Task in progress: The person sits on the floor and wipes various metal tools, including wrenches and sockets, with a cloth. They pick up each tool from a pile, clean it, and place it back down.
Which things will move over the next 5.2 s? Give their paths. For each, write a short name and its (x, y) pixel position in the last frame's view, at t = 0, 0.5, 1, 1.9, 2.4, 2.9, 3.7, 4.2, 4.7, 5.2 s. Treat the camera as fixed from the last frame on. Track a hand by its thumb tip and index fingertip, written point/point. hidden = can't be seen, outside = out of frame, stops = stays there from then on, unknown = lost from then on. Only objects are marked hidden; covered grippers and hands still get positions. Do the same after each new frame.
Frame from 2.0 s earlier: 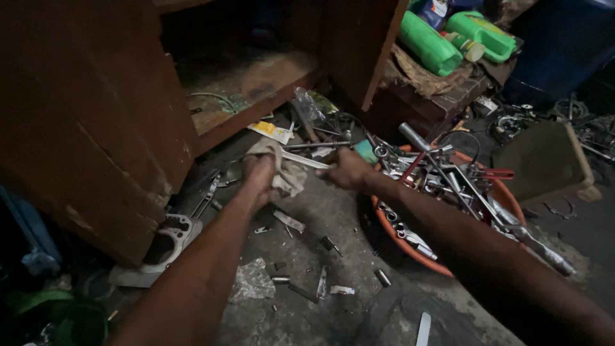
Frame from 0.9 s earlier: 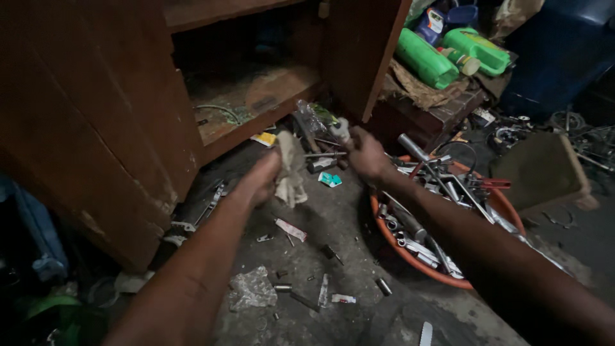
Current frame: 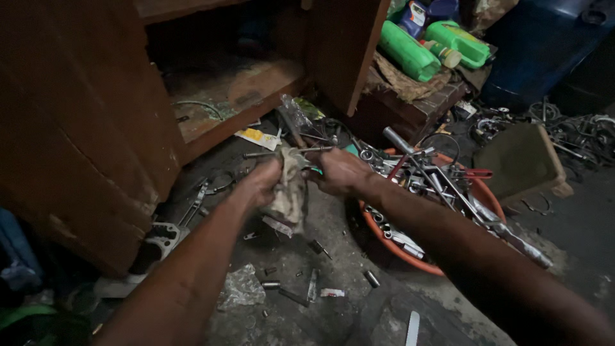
dirty beige cloth: (288, 187) (298, 176) (270, 176) (245, 190) (176, 217) (173, 216) (237, 198) (285, 195) (286, 178) (289, 181)
silver open-end wrench: (309, 167) (315, 167) (384, 162) (442, 197) stops
slim metal socket wrench: hidden hidden hidden (210, 240) (207, 251) (204, 262) (274, 183) (301, 165) (294, 155) (296, 157)
left hand: (288, 152)/(300, 170) (299, 153)/(301, 152) (265, 142)/(273, 146) (225, 157)/(247, 162) (165, 177)/(186, 187) (164, 180)/(185, 189) (223, 170)/(242, 176) (287, 173)/(290, 176) (281, 165)/(290, 159) (288, 160)/(293, 158)
right hand: (305, 177)/(309, 170) (304, 182)/(318, 167) (372, 168)/(381, 166) (361, 185)/(364, 181) (226, 242)/(223, 233) (214, 270)/(205, 259) (256, 161)/(269, 178) (295, 169)/(301, 149) (305, 161)/(301, 151) (296, 162)/(300, 153)

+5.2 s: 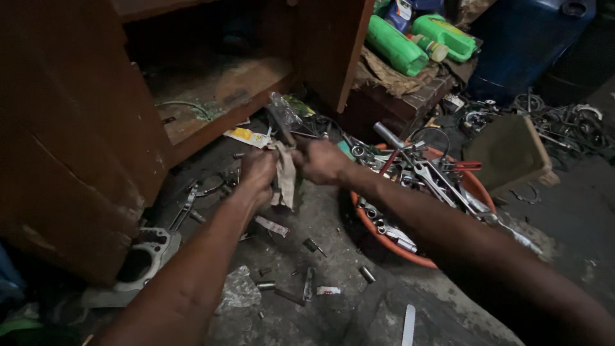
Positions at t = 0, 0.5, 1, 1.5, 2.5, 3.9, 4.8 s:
dirty beige cloth: (284, 175) (281, 162) (280, 172) (282, 183) (288, 167) (275, 167) (317, 169)
slim metal socket wrench: (291, 150) (293, 146) (288, 149) (298, 161) (304, 155) (484, 189) (349, 140)
left hand: (282, 154)/(287, 152) (277, 151)/(285, 145) (270, 139)/(285, 142) (273, 155)/(287, 157) (278, 163)/(285, 160) (263, 151)/(277, 153) (314, 150)/(325, 166)
right hand: (291, 155)/(295, 147) (290, 144)/(293, 146) (295, 141)/(294, 147) (299, 185)/(291, 157) (304, 172)/(298, 153) (447, 157)/(449, 159) (359, 105)/(348, 121)

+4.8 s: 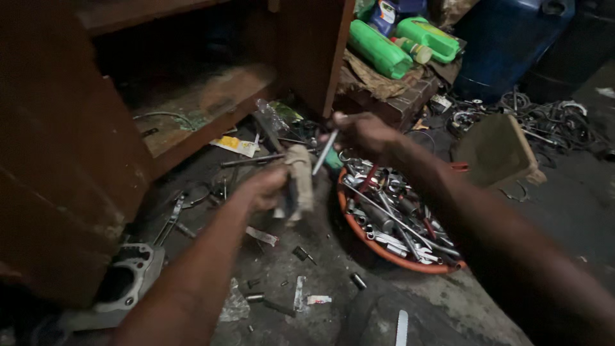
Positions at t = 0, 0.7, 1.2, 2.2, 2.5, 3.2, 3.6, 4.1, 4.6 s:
dirty beige cloth: (299, 180) (302, 191) (283, 184) (265, 188) (254, 176) (223, 199) (179, 215) (163, 235) (163, 232)
slim metal socket wrench: (326, 151) (314, 144) (315, 141) (401, 155) (439, 166) hidden hidden hidden hidden
left hand: (295, 161)/(308, 176) (309, 151)/(300, 158) (278, 139)/(294, 152) (241, 141)/(271, 152) (239, 142)/(259, 145) (196, 154)/(221, 158) (160, 177)/(184, 183) (139, 205)/(166, 210) (140, 197)/(168, 202)
right hand: (337, 114)/(327, 130) (320, 115)/(317, 133) (305, 152)/(305, 130) (393, 166)/(398, 157) (439, 172)/(435, 165) (351, 190)/(349, 179) (276, 211)/(272, 205) (211, 245)/(215, 235) (201, 240)/(208, 231)

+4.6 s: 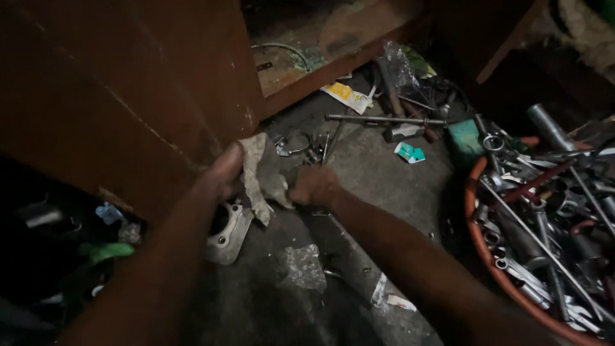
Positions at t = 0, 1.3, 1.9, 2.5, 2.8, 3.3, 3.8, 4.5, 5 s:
dirty beige cloth: (261, 177) (435, 188) (401, 158) (438, 148) (451, 236) (452, 198) (415, 178) (455, 163) (457, 161)
short metal socket tube: (293, 195) (534, 145) (481, 166) (518, 200) (538, 176) (527, 182) (495, 163) outside hidden
left hand: (247, 135)/(271, 145) (469, 119)/(485, 150) (414, 119)/(421, 149) (446, 199)/(450, 186) (482, 170)/(500, 191) (459, 140)/(477, 151) (415, 125)/(400, 123) (467, 103)/(480, 137) (455, 96)/(488, 123)
right hand: (295, 194)/(304, 185) (515, 75)/(513, 113) (455, 158)/(466, 98) (479, 195)/(499, 188) (506, 156)/(509, 140) (507, 164)/(522, 154) (508, 163)/(519, 151) outside outside

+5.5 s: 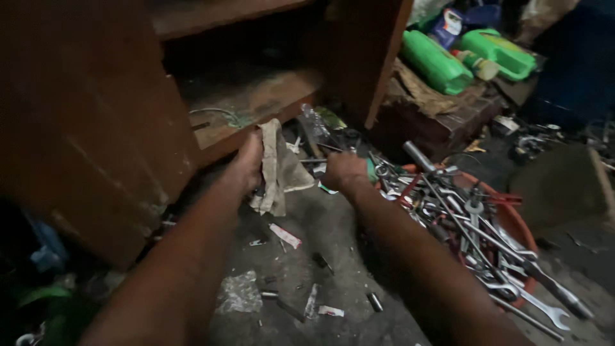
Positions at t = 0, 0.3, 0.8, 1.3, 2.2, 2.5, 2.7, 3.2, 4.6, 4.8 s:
dirty beige cloth: (277, 168) (262, 154) (289, 148) (298, 157) (267, 160) (280, 160) (313, 151) (323, 173) (282, 140) (266, 146)
long steel rod: (312, 161) (312, 161) (312, 161) (312, 161) (312, 161) (302, 151) (322, 144) (337, 136) (362, 144) (371, 138)
left hand: (269, 122)/(285, 136) (255, 108)/(272, 121) (278, 111)/(297, 118) (296, 130)/(310, 137) (267, 130)/(272, 137) (280, 130)/(289, 137) (314, 148)/(320, 150) (330, 150)/(331, 149) (258, 116)/(269, 119) (260, 115)/(275, 125)
right hand: (329, 175)/(334, 166) (304, 176)/(309, 169) (324, 172)/(329, 171) (346, 162)/(347, 158) (326, 159)/(326, 148) (325, 165)/(319, 139) (334, 159)/(341, 158) (344, 143)/(352, 136) (419, 152)/(419, 157) (405, 151)/(414, 152)

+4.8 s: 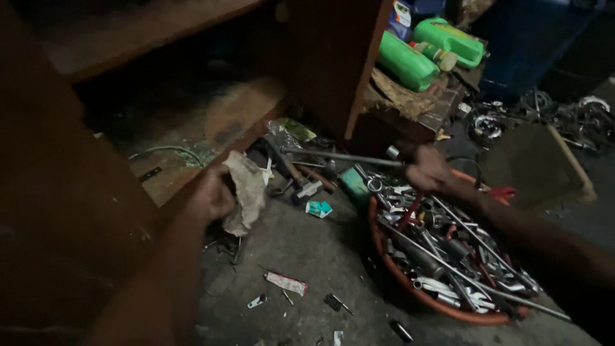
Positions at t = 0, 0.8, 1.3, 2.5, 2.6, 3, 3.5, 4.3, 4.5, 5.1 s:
dirty beige cloth: (244, 192) (258, 188) (257, 190) (311, 210) (326, 200) (323, 203) (325, 202) (308, 210) (278, 197) (281, 184)
long steel rod: (360, 159) (296, 167) (297, 172) (322, 180) (332, 178) (379, 151) (376, 141) (424, 131) (476, 126) (469, 163)
left hand: (229, 157)/(249, 164) (219, 135)/(234, 137) (223, 132)/(238, 134) (336, 164)/(342, 174) (340, 169)/(343, 178) (337, 168)/(339, 177) (341, 188)/(340, 198) (323, 182)/(329, 189) (275, 160)/(293, 173) (270, 149)/(291, 162)
right hand: (397, 165)/(404, 163) (330, 177)/(343, 170) (330, 187)/(339, 178) (334, 119)/(327, 137) (345, 116)/(338, 131) (402, 110)/(391, 124) (416, 85)/(404, 95) (463, 83)/(444, 90) (471, 81)/(459, 92) (456, 165)/(461, 166)

